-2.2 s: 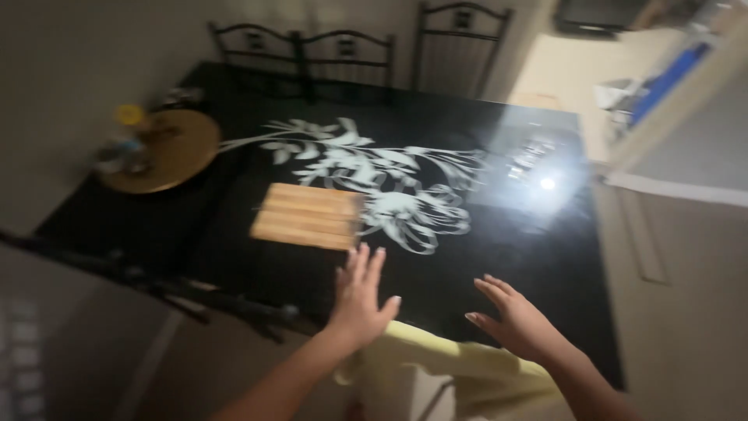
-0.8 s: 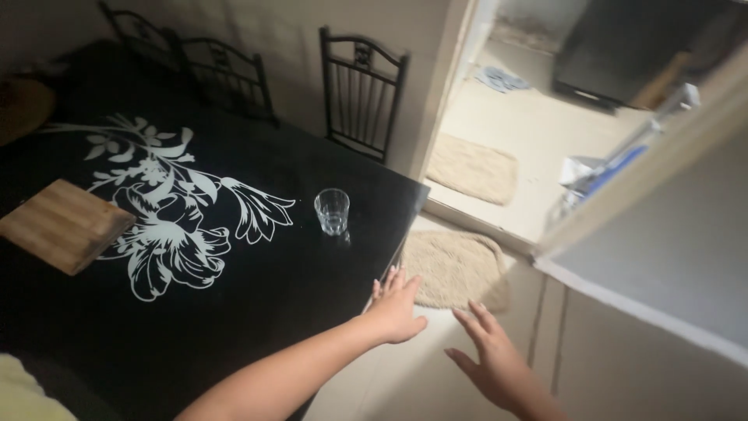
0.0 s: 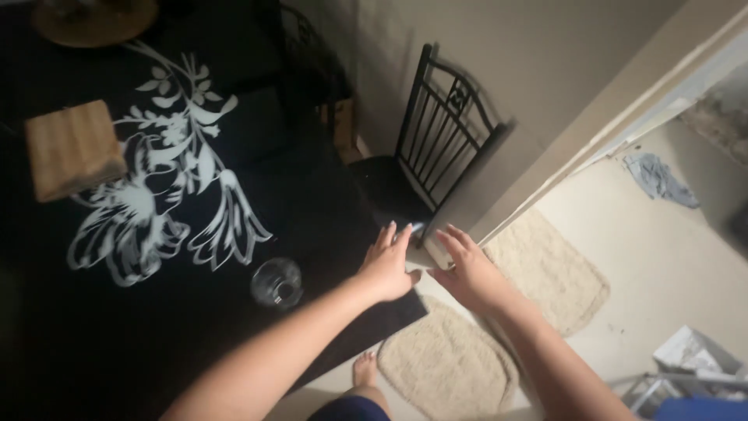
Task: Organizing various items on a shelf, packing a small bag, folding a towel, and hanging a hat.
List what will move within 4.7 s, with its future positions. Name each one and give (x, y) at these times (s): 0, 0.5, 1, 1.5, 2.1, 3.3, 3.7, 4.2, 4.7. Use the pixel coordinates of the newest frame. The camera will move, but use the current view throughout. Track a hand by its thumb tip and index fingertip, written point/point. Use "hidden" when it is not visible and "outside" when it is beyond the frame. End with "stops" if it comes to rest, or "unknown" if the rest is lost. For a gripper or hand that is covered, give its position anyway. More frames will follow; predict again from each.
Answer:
black metal dining chair: (430, 146) (433, 141) (440, 158) (414, 178) (385, 193) hidden hidden hidden hidden
left hand: (420, 278)/(407, 226) (465, 206)/(442, 175) (490, 187)/(475, 188) (449, 209)/(429, 195) (412, 254)/(384, 221) (327, 222)/(273, 233) outside outside unknown
right hand: (433, 280)/(434, 235) (480, 139)/(486, 118) (455, 147)/(455, 149) (420, 180)/(410, 166) (373, 145)/(373, 136) (262, 186)/(216, 152) outside outside unknown

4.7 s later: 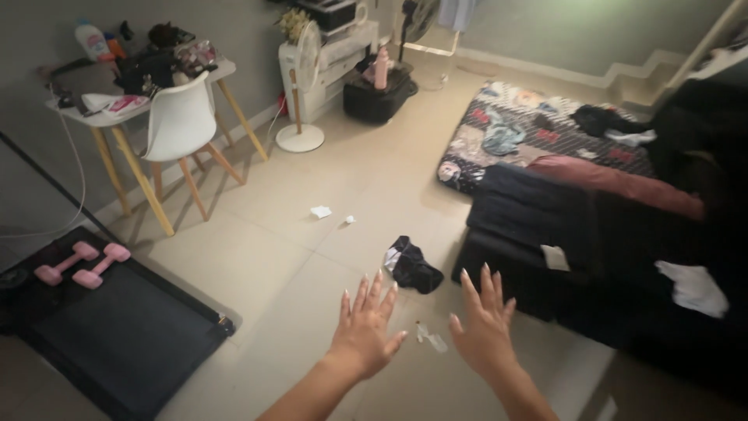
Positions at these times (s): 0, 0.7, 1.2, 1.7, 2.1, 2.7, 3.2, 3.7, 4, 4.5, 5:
left hand: (402, 339)/(390, 287) (361, 185)/(363, 157) (400, 127)/(401, 107) (415, 91)/(419, 77) (449, 77)/(455, 65) (444, 45)/(442, 35) (453, 35)/(453, 28) (457, 22)/(455, 15) (454, 18)/(453, 11) (464, 26)/(460, 23) (454, 36)/(448, 35)
right hand: (454, 320)/(467, 272) (404, 185)/(419, 157) (431, 131)/(443, 112) (443, 99)/(456, 84) (468, 89)/(481, 75) (459, 50)/(463, 37) (462, 39)/(466, 28) (465, 24)/(466, 14) (462, 14)/(464, 5) (468, 25)/(468, 20) (456, 49)/(455, 48)

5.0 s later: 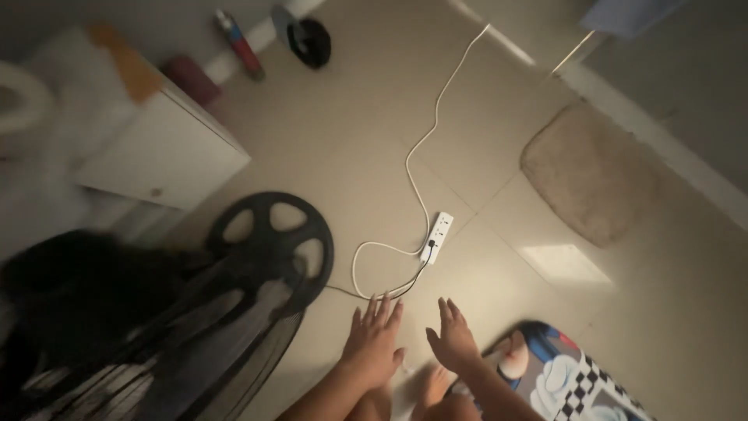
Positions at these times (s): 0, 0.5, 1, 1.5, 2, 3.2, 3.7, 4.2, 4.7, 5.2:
white power strip: (436, 237) (434, 237) (414, 230) (411, 206) (406, 176) (483, 197) (707, 139) hidden hidden hidden
black fan cord with plug: (431, 244) (431, 244) (408, 248) (404, 232) (395, 208) (469, 211) (576, 188) (209, 180) outside hidden
left hand: (402, 357)/(398, 305) (411, 289)/(397, 263) (406, 252)/(394, 255) (415, 230)/(410, 247) (411, 222)/(398, 247) (505, 228)/(491, 230) (641, 196)/(618, 202) outside outside outside
right hand: (427, 339)/(440, 303) (420, 266)/(435, 267) (418, 272)/(411, 271) (449, 207)/(440, 209) (416, 181)/(401, 199) (511, 212)/(484, 217) (628, 196)/(629, 182) (426, 232)/(417, 225) (57, 374)/(33, 370) (66, 404)/(57, 373)

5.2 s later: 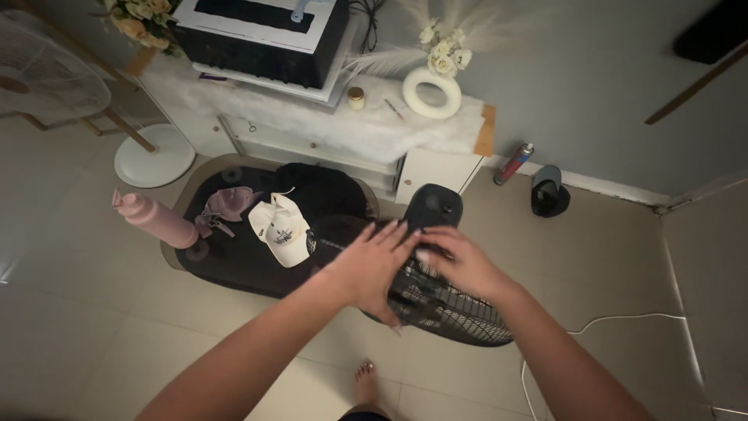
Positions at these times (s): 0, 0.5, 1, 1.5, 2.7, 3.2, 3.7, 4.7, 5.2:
white fur runner: (356, 126) (356, 126) (356, 126) (356, 126) (380, 133) (379, 140) (387, 134) (407, 122) (390, 132)
left hand: (404, 320)/(415, 224) (430, 236)/(423, 197) (446, 159)/(417, 161) (529, 166)/(503, 155) (466, 88)/(430, 96) (456, 85)/(440, 94) stops
right hand: (426, 259)/(425, 242) (438, 250)/(440, 197) (451, 226)/(438, 184) (546, 228)/(524, 196) (459, 151)/(461, 156) (454, 163)/(454, 165) (459, 166)/(459, 166) (464, 154)/(454, 161) (446, 183)/(442, 185)

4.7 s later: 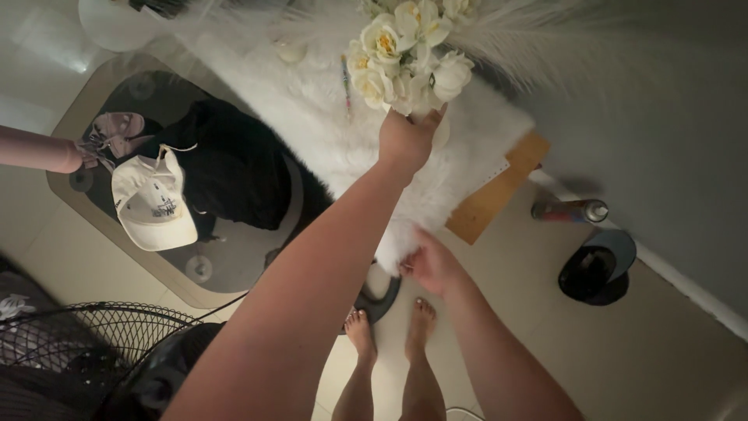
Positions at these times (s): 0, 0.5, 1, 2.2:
white ring vase with flowers: (409, 84) (406, 82) (398, 75) (383, 52)
white fur runner: (339, 134) (334, 123) (344, 124) (401, 132)
left hand: (439, 110)/(420, 104) (437, 111)/(418, 107) (436, 102)/(413, 112) (585, 288)/(559, 242)
right hand: (424, 224)/(405, 227) (404, 232)/(401, 228) (403, 240)/(400, 239) (601, 312)/(618, 298)

